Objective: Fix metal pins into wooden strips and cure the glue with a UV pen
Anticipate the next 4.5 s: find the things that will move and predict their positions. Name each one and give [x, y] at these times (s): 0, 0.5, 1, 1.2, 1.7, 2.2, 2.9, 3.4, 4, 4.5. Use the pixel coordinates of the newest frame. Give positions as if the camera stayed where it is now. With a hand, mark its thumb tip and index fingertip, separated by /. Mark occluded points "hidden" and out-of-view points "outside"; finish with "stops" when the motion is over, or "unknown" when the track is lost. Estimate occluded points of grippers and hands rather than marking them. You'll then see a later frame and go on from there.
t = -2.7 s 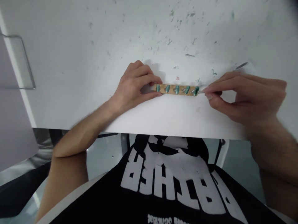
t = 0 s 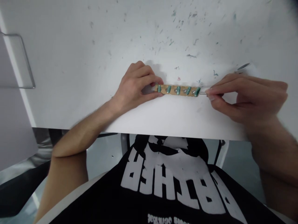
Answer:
short silver metal rod: [205, 93] [203, 93] [203, 91] [204, 90] [206, 90] [204, 95] [203, 90] [202, 91] [198, 88] [196, 88]
right hand: [210, 95]/[211, 96] [208, 95]/[208, 96] [208, 94]/[208, 92] [208, 94]/[209, 91] [212, 93]/[212, 92] [208, 98]/[209, 99] [208, 94]/[209, 92] [207, 95]/[207, 94] [205, 94]/[202, 90] [202, 94]/[198, 89]

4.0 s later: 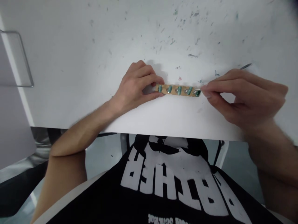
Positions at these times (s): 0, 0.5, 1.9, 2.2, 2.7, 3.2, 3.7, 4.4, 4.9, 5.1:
short silver metal rod: [200, 88] [197, 88] [197, 89] [197, 89] [197, 89] [195, 92] [194, 94] [194, 90] [193, 92] [192, 94]
right hand: [206, 94]/[204, 90] [203, 94]/[200, 89] [203, 95]/[202, 91] [202, 95]/[201, 91] [201, 95]/[201, 92] [200, 98]/[201, 96] [199, 100]/[200, 98] [198, 95]/[198, 94] [198, 96]/[199, 96] [197, 100]/[198, 99]

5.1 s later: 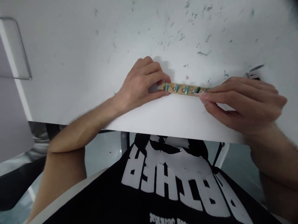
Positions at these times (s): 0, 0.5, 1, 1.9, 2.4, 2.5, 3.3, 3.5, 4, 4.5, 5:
short silver metal rod: [199, 95] [201, 90] [213, 87] [213, 90] [214, 92] [214, 92] [210, 100] [210, 102] [215, 97] [215, 91] [209, 96]
right hand: [203, 100]/[205, 100] [205, 95]/[207, 94] [216, 95]/[216, 90] [213, 99]/[220, 91] [215, 99]/[221, 92] [214, 100]/[221, 93] [213, 106]/[218, 101] [213, 107]/[218, 104] [216, 104]/[223, 101] [217, 97]/[222, 92] [210, 102]/[216, 100]

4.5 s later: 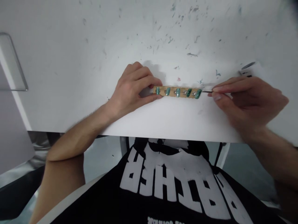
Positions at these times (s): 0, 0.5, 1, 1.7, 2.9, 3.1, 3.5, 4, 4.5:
wooden strip with green nail tips and metal studs: [177, 92] [177, 92] [177, 92] [179, 94] [177, 94] [177, 94] [176, 94] [176, 94] [171, 89]
short silver metal rod: [209, 91] [202, 97] [208, 88] [192, 87] [186, 97] [195, 94] [232, 58] [249, 99] [228, 109]
left hand: [163, 97]/[161, 88] [162, 97]/[161, 88] [162, 97]/[161, 88] [164, 96]/[163, 87] [165, 96]/[164, 88] [165, 97]/[164, 88] [164, 96]/[162, 88] [163, 96]/[161, 87] [159, 93]/[157, 81]
right hand: [211, 97]/[215, 93] [205, 103]/[209, 101] [212, 96]/[215, 90] [200, 94]/[197, 92] [193, 101]/[192, 102] [200, 102]/[201, 101] [231, 70]/[240, 63] [246, 101]/[261, 91] [234, 118]/[233, 114]

